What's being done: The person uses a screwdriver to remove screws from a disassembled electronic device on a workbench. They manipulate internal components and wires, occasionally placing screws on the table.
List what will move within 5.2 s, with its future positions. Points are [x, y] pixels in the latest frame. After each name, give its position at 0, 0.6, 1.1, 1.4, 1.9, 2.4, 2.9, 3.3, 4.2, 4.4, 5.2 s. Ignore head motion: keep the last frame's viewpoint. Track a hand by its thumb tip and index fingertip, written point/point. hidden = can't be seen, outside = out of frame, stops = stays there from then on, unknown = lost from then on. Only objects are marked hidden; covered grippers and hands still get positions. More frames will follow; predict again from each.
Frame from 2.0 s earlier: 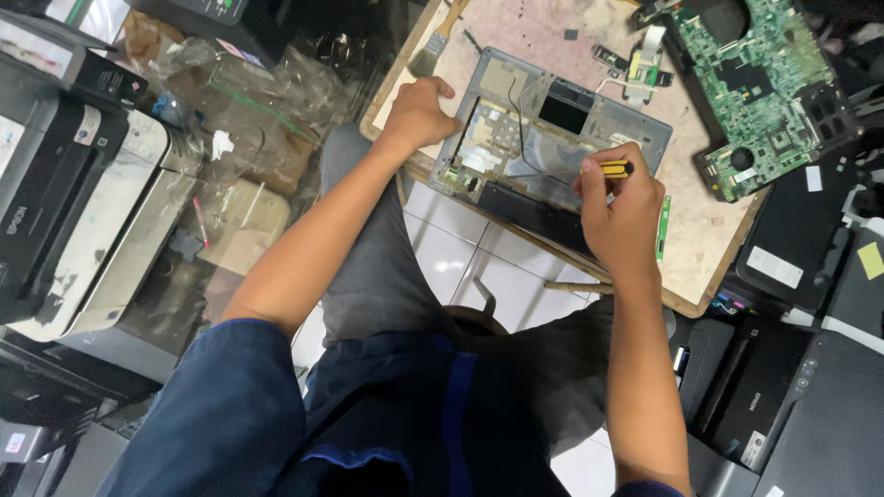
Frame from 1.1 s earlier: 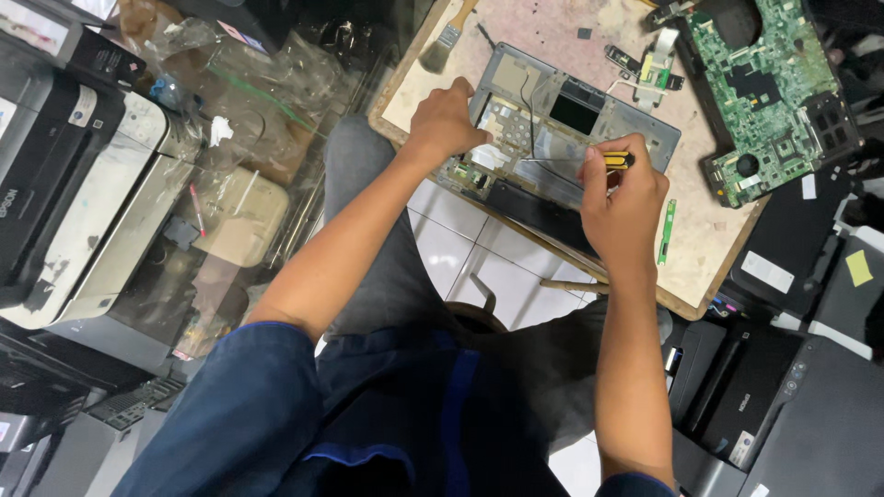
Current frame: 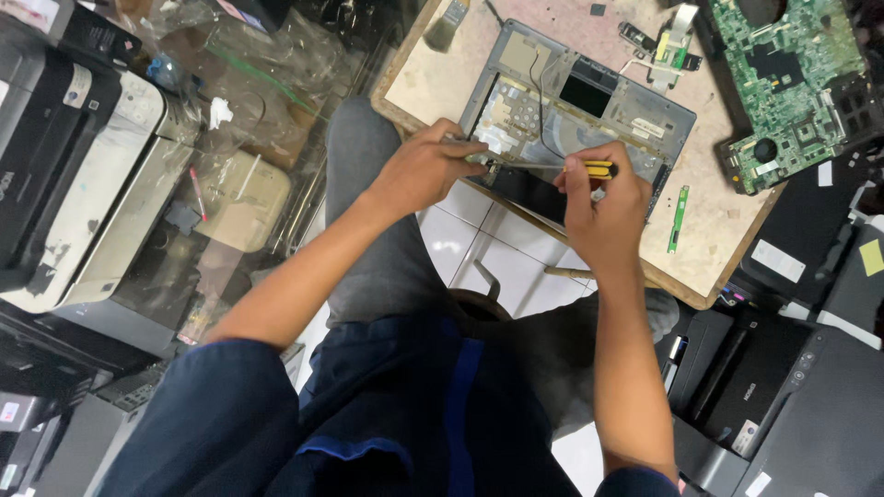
yellow and black striped screwdriver: [586, 168] [581, 170] [506, 146] [502, 145] [501, 152] [502, 148] [498, 152] [507, 148] [506, 142] stops
small metal hinge bracket: hidden hidden [455, 147] [453, 159] [450, 164] [470, 157] [469, 166] [469, 168] [458, 160] stops
left hand: [469, 167]/[482, 170] [448, 171]/[459, 171] [467, 161]/[462, 130] [467, 168]/[469, 151] [462, 169]/[464, 165] [469, 164]/[470, 158] [466, 172]/[469, 166] [462, 174]/[466, 170] [468, 169]/[456, 162] [465, 168]/[457, 164] [463, 172]/[455, 171]
right hand: [573, 157]/[571, 167] [554, 151]/[566, 159] [508, 154]/[494, 152] [506, 153]/[492, 153] [496, 163]/[491, 159] [483, 170]/[495, 162] [478, 176]/[495, 166] [483, 171]/[496, 166] [481, 169]/[497, 163] [479, 174]/[498, 164] [478, 176]/[497, 158]

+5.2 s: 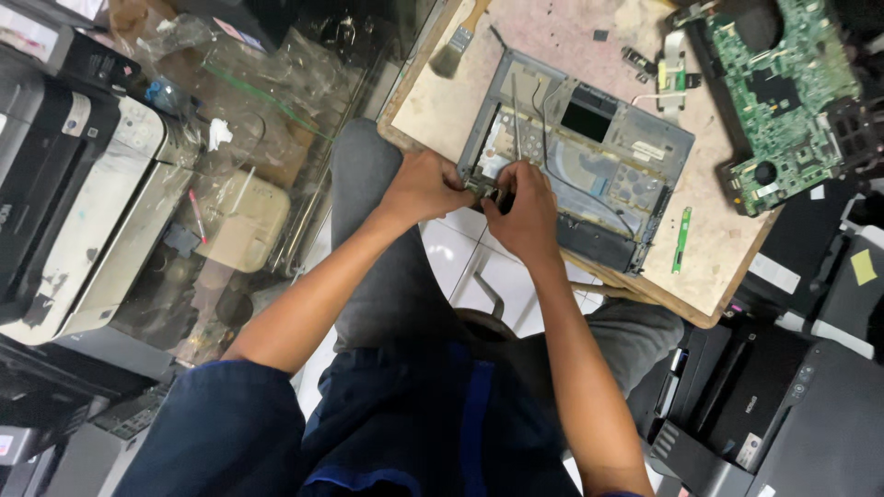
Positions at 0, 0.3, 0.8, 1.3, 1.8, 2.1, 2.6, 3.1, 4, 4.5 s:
yellow and black striped screwdriver: [517, 163] [516, 162] [519, 160] [522, 160] [521, 161] [516, 163] [520, 163] [522, 161] [523, 159] [533, 173]
left hand: [469, 197]/[460, 195] [467, 194]/[461, 188] [475, 192]/[470, 184] [472, 193]/[470, 184] [476, 196]/[468, 189] [473, 197]/[463, 190] [476, 201]/[465, 197] [473, 202]/[467, 197] [465, 197]/[472, 177] [472, 194]/[471, 196]

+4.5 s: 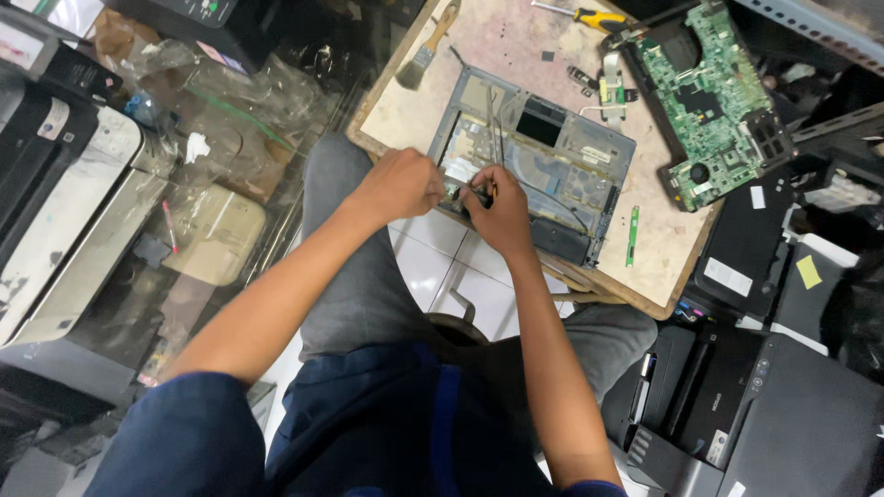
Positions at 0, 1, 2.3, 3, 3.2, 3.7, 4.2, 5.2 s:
yellow and black striped screwdriver: [492, 174] [486, 170] [485, 169] [570, 212] [572, 221] [568, 224] [569, 224] [586, 215]
small metal hinge bracket: [445, 197] [432, 192] [414, 189] [467, 104] [435, 21] stops
left hand: [437, 196]/[437, 198] [439, 198]/[444, 201] [428, 196]/[419, 182] [472, 101]/[476, 91] [513, 70]/[511, 43] [503, 56]/[516, 56] [504, 48]/[508, 55] [571, 109]/[576, 99]
right hand: [462, 194]/[475, 187] [454, 190]/[462, 187] [442, 192]/[464, 181] [563, 205]/[558, 199] [565, 214]/[559, 211] [559, 217]/[555, 213] [561, 217]/[553, 214] [581, 209]/[585, 195]

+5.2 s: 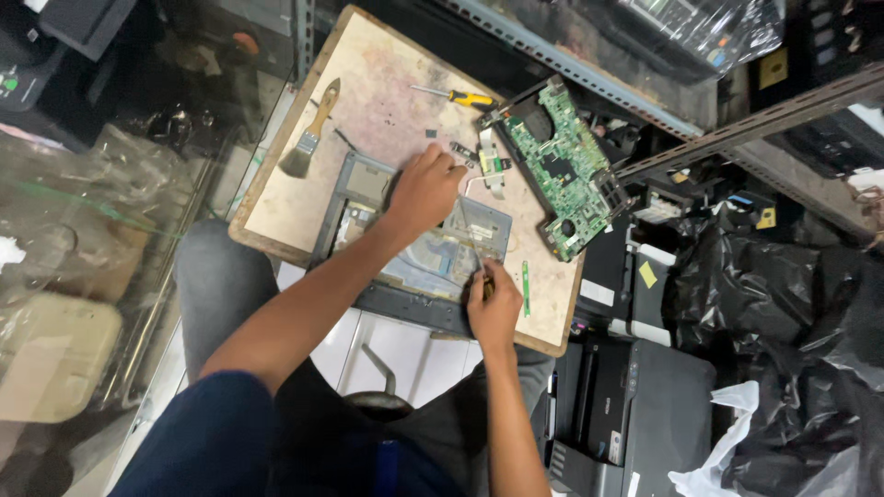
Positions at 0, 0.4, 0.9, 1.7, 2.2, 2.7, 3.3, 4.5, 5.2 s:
yellow and black striped screwdriver: [486, 279] [477, 282] [482, 284] [490, 278] [480, 278] [466, 255] [478, 221] [487, 253] [484, 260]
small green board with metal bracket and ribbon cable: [492, 163] [496, 169] [493, 161] [453, 176] [432, 151] [417, 134] [418, 139] [429, 206] [427, 207]
left hand: [458, 181]/[461, 172] [483, 170]/[490, 157] [479, 167]/[483, 143] [439, 201]/[444, 160] [429, 178]/[420, 135] [418, 156]/[401, 124] [417, 161]/[406, 127] [385, 202]/[391, 190] [398, 194]/[394, 192]
right hand: [481, 274]/[483, 261] [473, 281]/[474, 265] [478, 279]/[479, 266] [484, 274]/[488, 262] [480, 277]/[479, 267] [466, 257]/[464, 246] [470, 219]/[467, 213] [459, 209]/[457, 210] [455, 215]/[456, 214]

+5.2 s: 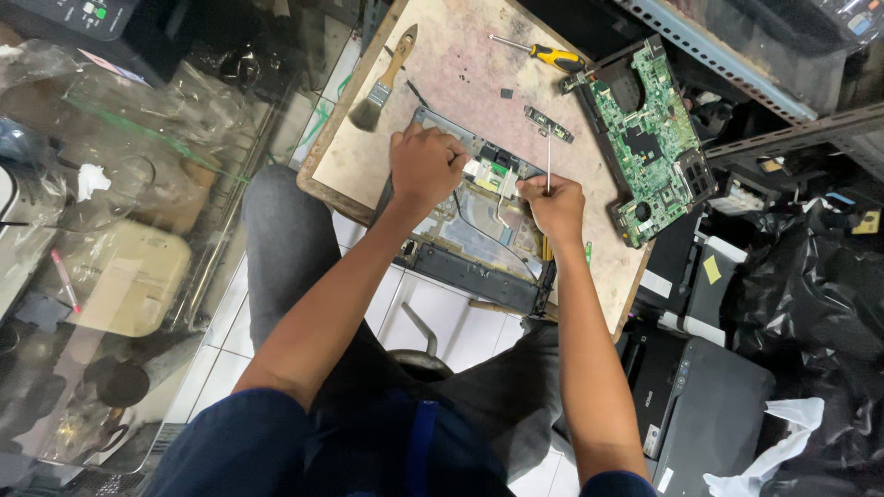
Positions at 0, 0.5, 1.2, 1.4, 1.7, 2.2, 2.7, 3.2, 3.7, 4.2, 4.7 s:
yellow and black striped screwdriver: [547, 237] [546, 226] [543, 241] [544, 241] [541, 241] [551, 238] [545, 216] [559, 235] [573, 255] stops
left hand: [464, 159]/[460, 156] [459, 161]/[457, 158] [475, 186]/[462, 197] [474, 196]/[464, 194] [493, 193]/[484, 176] [494, 194]/[488, 190] [488, 185]/[494, 183] [483, 185]/[490, 179] [483, 184]/[490, 178] [458, 184]/[473, 160] [497, 202]/[517, 170]

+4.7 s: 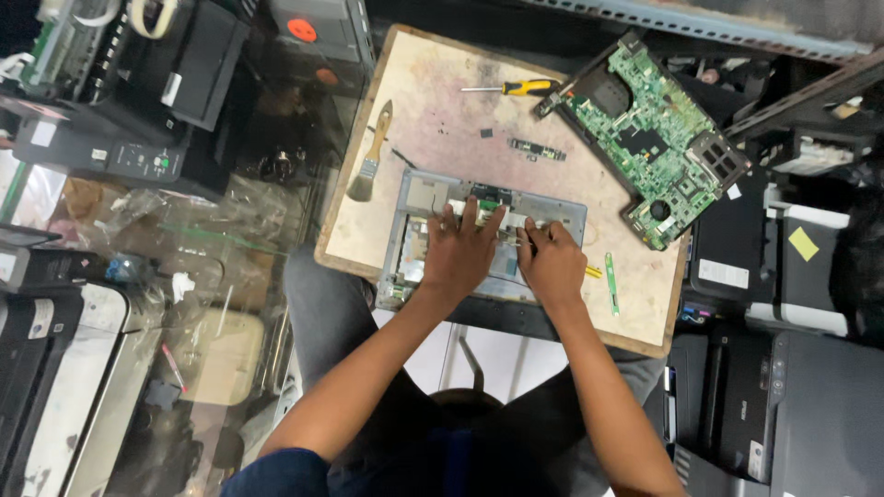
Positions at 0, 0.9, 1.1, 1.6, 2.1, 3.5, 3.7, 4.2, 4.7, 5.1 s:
small green board with metal bracket and ribbon cable: [490, 214] [488, 209] [488, 210] [484, 206] [484, 206] hidden [502, 198] [495, 203] [487, 207] [487, 207]
small dark square chip: [486, 133] [486, 133] [486, 133] [486, 133] [486, 128] [487, 302] [491, 248] [497, 199] [487, 167] [484, 159]
left hand: [493, 238]/[502, 205] [503, 248]/[505, 213] [500, 243]/[500, 215] [478, 137]/[480, 129] [474, 130]/[475, 123] [477, 302]/[478, 327] [492, 246]/[476, 242] [499, 206]/[486, 186] [481, 154]/[483, 158] [486, 142]/[490, 140]
right hand: [521, 230]/[525, 223] [537, 238]/[519, 219] [525, 245]/[517, 221] [521, 237]/[521, 218] [519, 236]/[518, 217] [525, 235]/[527, 235] [525, 235]/[527, 236] [525, 239]/[525, 231] stops

